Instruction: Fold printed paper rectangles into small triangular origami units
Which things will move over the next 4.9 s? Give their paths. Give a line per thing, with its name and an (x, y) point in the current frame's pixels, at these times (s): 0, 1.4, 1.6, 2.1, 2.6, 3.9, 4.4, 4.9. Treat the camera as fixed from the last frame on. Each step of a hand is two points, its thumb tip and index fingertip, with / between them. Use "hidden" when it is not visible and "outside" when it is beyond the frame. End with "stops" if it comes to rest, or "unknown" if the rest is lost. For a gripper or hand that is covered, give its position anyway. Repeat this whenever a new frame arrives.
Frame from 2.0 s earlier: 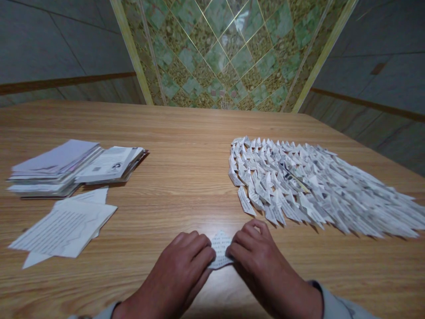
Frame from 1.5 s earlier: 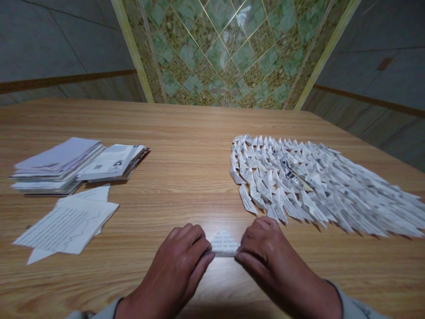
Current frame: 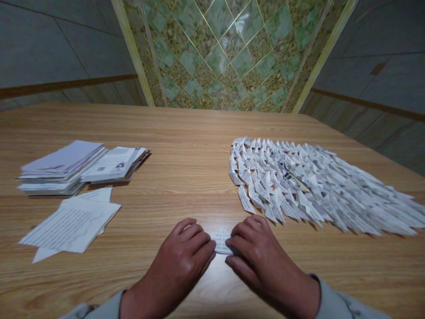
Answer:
small folded printed paper: (222, 243) (223, 254) (223, 252) (222, 261) (211, 230) (223, 241) (227, 235) (224, 242)
left hand: (215, 246)/(217, 251) (217, 251)/(217, 258) (212, 243)/(215, 258) (214, 250)/(216, 266) (194, 221)/(196, 232) (228, 253)/(226, 254) (228, 248)/(226, 243) (229, 247)/(223, 249)
right hand: (227, 255)/(229, 254) (228, 250)/(233, 261) (231, 248)/(236, 259) (224, 257)/(230, 265) (245, 227)/(250, 241) (224, 240)/(230, 247) (227, 238)/(231, 243) (225, 241)/(228, 246)

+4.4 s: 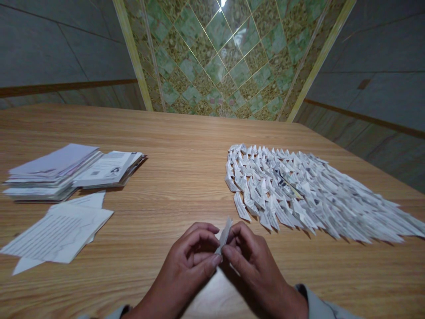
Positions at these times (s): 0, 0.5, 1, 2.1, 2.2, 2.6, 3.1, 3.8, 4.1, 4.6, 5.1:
small folded printed paper: (222, 244) (219, 250) (223, 247) (219, 258) (217, 259) (208, 254) (205, 257) (213, 257) (214, 260) (223, 252) (218, 257)
left hand: (223, 256)/(221, 252) (224, 255)/(217, 258) (221, 249)/(214, 251) (213, 260)/(216, 245) (210, 256)/(213, 254) (200, 245)/(205, 255) (206, 248)/(205, 254) (206, 240)/(213, 241) (215, 245)/(213, 258) (207, 243)/(214, 243) (212, 241)/(209, 249)
right hand: (222, 247)/(226, 252) (220, 249)/(223, 255) (231, 242)/(228, 240) (231, 257)/(221, 252) (229, 257)/(220, 254) (219, 267)/(215, 235) (232, 240)/(218, 226) (223, 241)/(220, 245) (220, 245)/(219, 252) (229, 235)/(232, 248) (226, 239)/(230, 253)

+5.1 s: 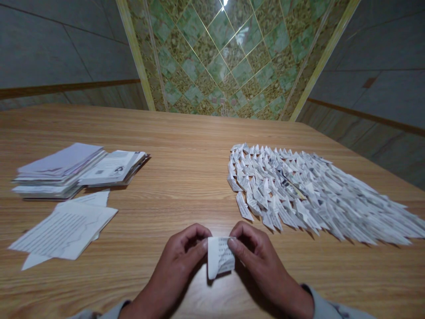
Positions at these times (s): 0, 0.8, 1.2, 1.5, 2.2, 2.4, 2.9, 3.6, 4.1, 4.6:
small folded printed paper: (220, 256) (223, 263) (226, 261) (223, 273) (228, 250) (223, 251) (223, 256) (229, 264) (228, 265) (226, 262)
left hand: (214, 240)/(212, 249) (219, 244)/(213, 261) (219, 245)/(217, 256) (225, 257)/(220, 273) (220, 256)/(220, 254) (211, 248)/(215, 247) (219, 250)/(214, 259) (223, 257)/(219, 270) (222, 249)/(219, 250) (221, 253)/(218, 265)
right hand: (229, 238)/(233, 253) (228, 240)/(235, 257) (228, 238)/(235, 253) (221, 252)/(228, 262) (232, 234)/(232, 241) (224, 243)/(231, 246) (222, 246)/(230, 250) (222, 247)/(229, 253) (222, 253)/(229, 256) (222, 250)/(224, 255)

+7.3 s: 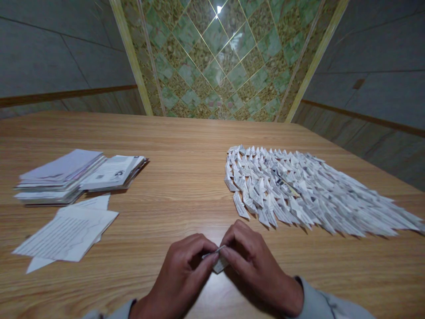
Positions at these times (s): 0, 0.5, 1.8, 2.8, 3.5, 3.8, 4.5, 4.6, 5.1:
small folded printed paper: (219, 261) (220, 255) (219, 256) (217, 267) (222, 268) (223, 257) (226, 259) (222, 253) (215, 239)
left hand: (220, 252)/(221, 263) (215, 247)/(216, 259) (218, 246)/(218, 258) (216, 242)/(213, 254) (221, 251)/(220, 265) (214, 242)/(213, 250) (218, 245)/(217, 243) (215, 240)/(210, 244) (212, 233)/(210, 239)
right hand: (220, 248)/(224, 256) (227, 244)/(230, 252) (228, 233)/(219, 241) (219, 252)/(226, 258) (220, 245)/(226, 256) (226, 236)/(231, 246) (225, 239)/(224, 241) (228, 235)/(225, 235) (221, 249)/(220, 251)

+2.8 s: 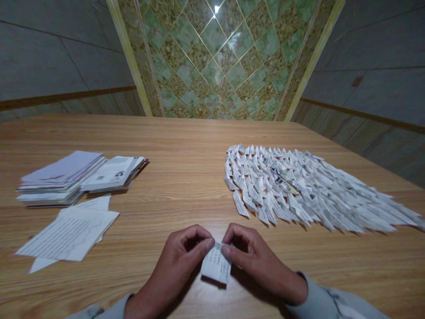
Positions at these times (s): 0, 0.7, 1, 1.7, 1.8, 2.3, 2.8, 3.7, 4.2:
small folded printed paper: (217, 264) (222, 264) (222, 254) (226, 257) (222, 250) (215, 237) (216, 243) (218, 246) (217, 247)
left hand: (216, 240)/(213, 252) (221, 248)/(220, 262) (214, 239)/(213, 247) (218, 243)/(216, 241) (215, 238)/(210, 242) (212, 231)/(210, 237) (209, 249)/(214, 251) (209, 247)/(208, 254) (206, 246)/(208, 253)
right hand: (219, 249)/(226, 255) (220, 243)/(226, 253) (226, 233)/(231, 243) (224, 236)/(224, 239) (228, 232)/(225, 232) (220, 246)/(220, 249) (221, 253)/(224, 259) (224, 241)/(223, 247) (225, 239)/(223, 246)

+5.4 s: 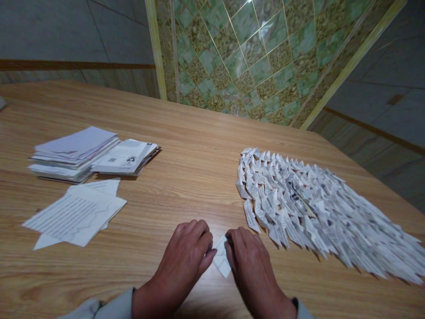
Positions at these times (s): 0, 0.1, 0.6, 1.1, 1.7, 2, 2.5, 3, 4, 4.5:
small folded printed paper: (222, 256) (222, 255) (220, 260) (222, 257) (226, 258) (227, 257) (225, 260) (230, 262) (230, 254) (224, 254)
left hand: (209, 249)/(209, 252) (210, 249)/(212, 249) (217, 257)/(214, 256) (215, 254)/(215, 261) (219, 257)/(219, 266) (221, 261)/(222, 246) (221, 255)/(220, 268) (221, 257)/(217, 272) (226, 264)/(213, 266) (224, 259)/(220, 258)
right hand: (232, 241)/(227, 248) (231, 242)/(228, 249) (229, 248)/(227, 251) (228, 256)/(224, 258) (228, 256)/(227, 241) (231, 252)/(230, 243) (228, 254)/(233, 265) (240, 251)/(241, 266) (221, 268)/(226, 267) (227, 258)/(232, 265)

